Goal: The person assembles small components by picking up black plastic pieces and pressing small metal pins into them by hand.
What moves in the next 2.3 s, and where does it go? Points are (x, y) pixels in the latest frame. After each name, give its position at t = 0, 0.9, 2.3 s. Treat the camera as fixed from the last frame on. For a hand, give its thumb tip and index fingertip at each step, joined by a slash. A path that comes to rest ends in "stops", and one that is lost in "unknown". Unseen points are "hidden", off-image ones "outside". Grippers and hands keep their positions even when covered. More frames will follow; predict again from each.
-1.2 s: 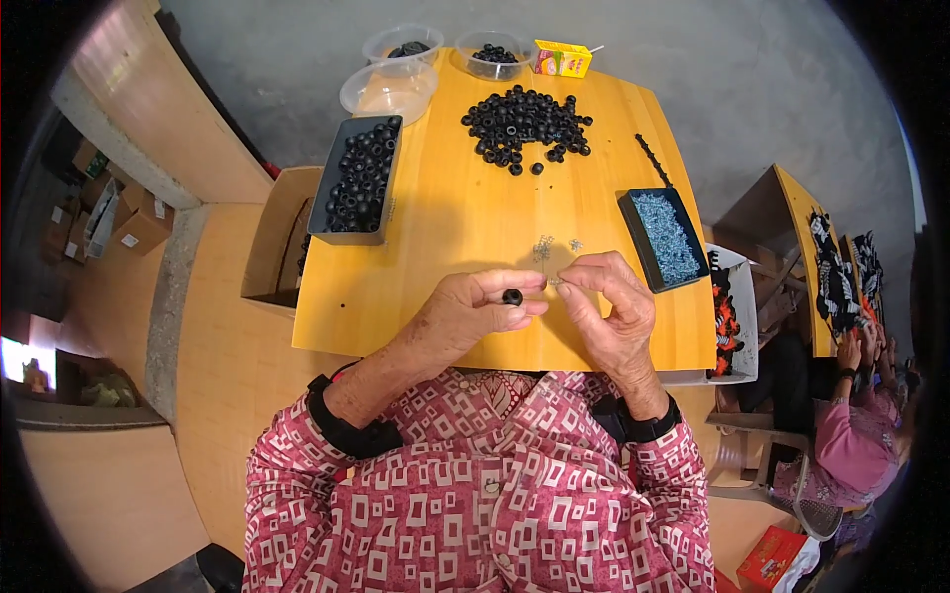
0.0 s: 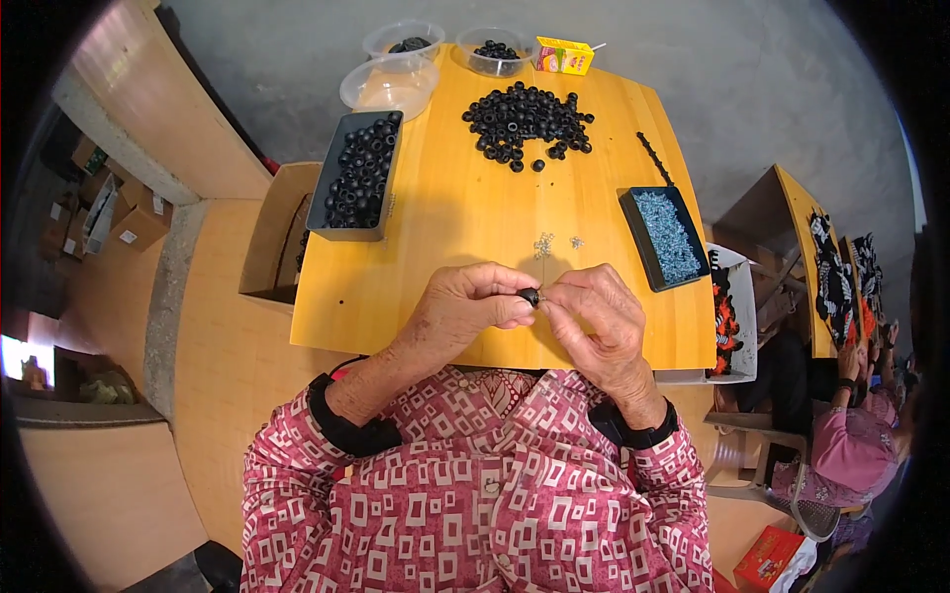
black plastic piece: (528, 298) (527, 281) (512, 264)
left hand: (522, 304)/(530, 289) (515, 286)/(530, 274) (499, 270)/(517, 256)
right hand: (551, 306)/(554, 294) (585, 264)/(583, 252) (545, 170)/(544, 164)

